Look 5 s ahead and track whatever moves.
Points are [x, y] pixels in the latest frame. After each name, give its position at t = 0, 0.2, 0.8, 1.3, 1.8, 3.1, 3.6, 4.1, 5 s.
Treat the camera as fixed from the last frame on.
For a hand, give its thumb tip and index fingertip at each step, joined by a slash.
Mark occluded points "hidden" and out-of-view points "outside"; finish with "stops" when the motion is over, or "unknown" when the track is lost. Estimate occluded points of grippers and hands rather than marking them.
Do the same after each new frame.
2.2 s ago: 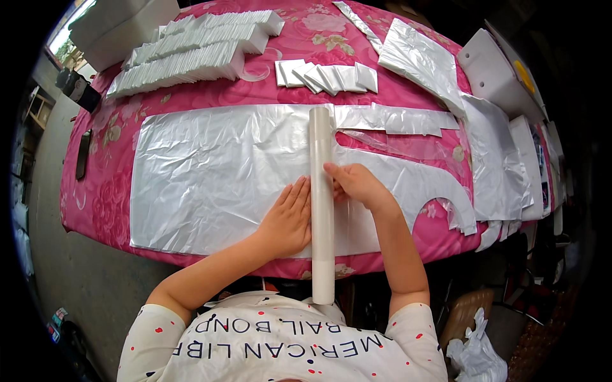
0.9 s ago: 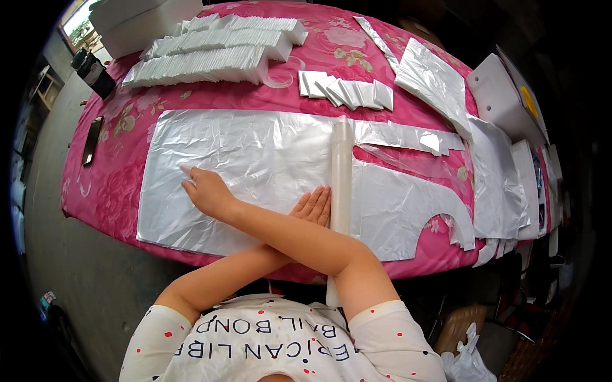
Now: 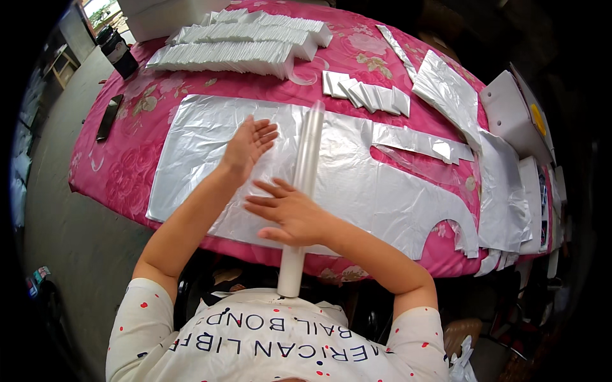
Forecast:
cream plastic rolling tube: [301, 196] [248, 189] [179, 171] [216, 157] [250, 214] [223, 269] [292, 191] [295, 189] [317, 173]
thin white plastic apron: [277, 167] [232, 161] [177, 162] [219, 136] [268, 190] [348, 178] [300, 178] [303, 168] [300, 196]
left hand: [249, 115]/[269, 122] [164, 155]/[187, 153] [185, 245]/[157, 217] [191, 239]/[223, 222] [229, 256]/[237, 252] [182, 290]/[194, 278] [275, 245]/[288, 214] [299, 278]/[305, 236] [289, 279]/[310, 252]
right hand: [262, 237]/[252, 206] [209, 244]/[192, 223] [162, 174]/[161, 144] [195, 140]/[208, 123] [292, 134]/[299, 129] [399, 137]/[399, 143] [331, 129]/[335, 133] [312, 206]/[308, 181] [344, 184]/[335, 164]

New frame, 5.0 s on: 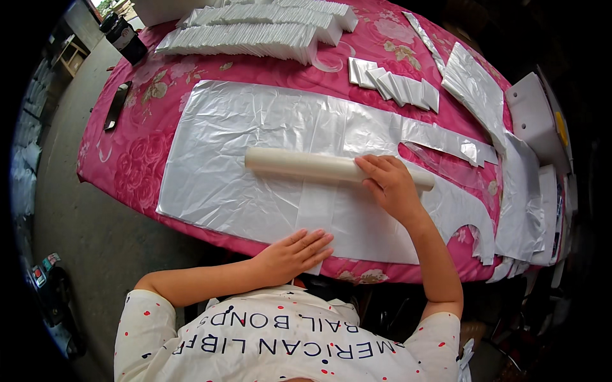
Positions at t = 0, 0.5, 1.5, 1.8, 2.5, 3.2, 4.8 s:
cream plastic rolling tube: [339, 169] [347, 122] stops
thin white plastic apron: [319, 191] [319, 185] [327, 169] [329, 167] [319, 207] [326, 189] [275, 252]
left hand: [305, 277]/[328, 250] [295, 272]/[315, 262] [321, 224]/[322, 181] [320, 217]/[321, 177] [298, 234]/[320, 216] [323, 206]/[321, 162] [252, 260]/[255, 245]
right hand: [368, 181]/[359, 159] [345, 226]/[317, 208] [330, 184]/[335, 193] [334, 195]/[340, 168] [336, 222]/[326, 213] [332, 193]/[337, 205] [284, 252]/[286, 246]

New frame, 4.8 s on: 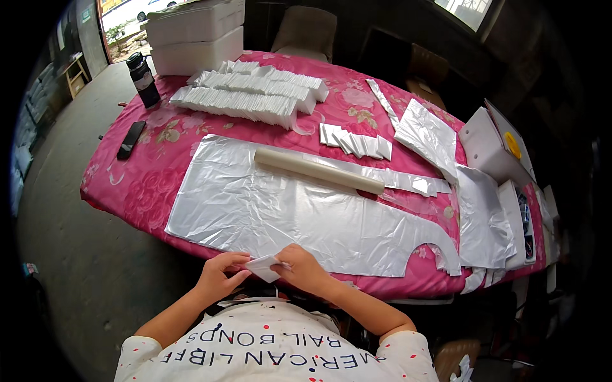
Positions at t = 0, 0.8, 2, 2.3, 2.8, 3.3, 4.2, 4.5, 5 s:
thin white plastic apron: [265, 267] [382, 152] hidden hidden hidden hidden hidden hidden hidden
small bunch of folded white plastic packets: [356, 143] [353, 148] [320, 211] [321, 218] [328, 195] [309, 117] [301, 118] [301, 117] [307, 118]
left hand: [246, 273]/[249, 260] [326, 148]/[307, 139] [326, 244]/[306, 181] [319, 241]/[317, 202] [318, 209]/[322, 186] [306, 130]/[297, 122] [300, 138]/[293, 111] [298, 139]/[291, 111] [284, 208]/[281, 173]
right hand: [272, 269]/[274, 264] [380, 151]/[390, 150] [307, 241]/[328, 194] [310, 240]/[329, 196] [331, 205]/[326, 179] [306, 142]/[320, 116] [293, 140]/[314, 118] [293, 141]/[315, 119] [345, 198]/[349, 178]

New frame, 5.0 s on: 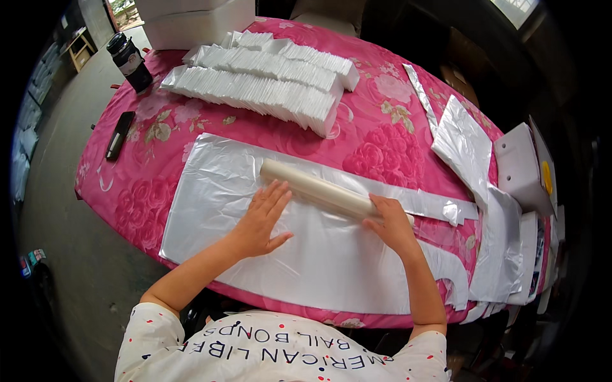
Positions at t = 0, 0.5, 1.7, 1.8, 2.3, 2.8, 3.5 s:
cream plastic rolling tube: [337, 196] hidden [358, 277] [355, 275] [360, 271] stops
thin white plastic apron: [301, 234] [301, 234] [310, 242] [304, 236] [313, 247] [320, 238] [320, 241]
right hand: [364, 222]/[371, 195] [361, 290]/[371, 267] [345, 324]/[355, 316] [347, 323]/[358, 318] [337, 330]/[341, 325] [367, 234]/[361, 249] [378, 202]/[375, 181]

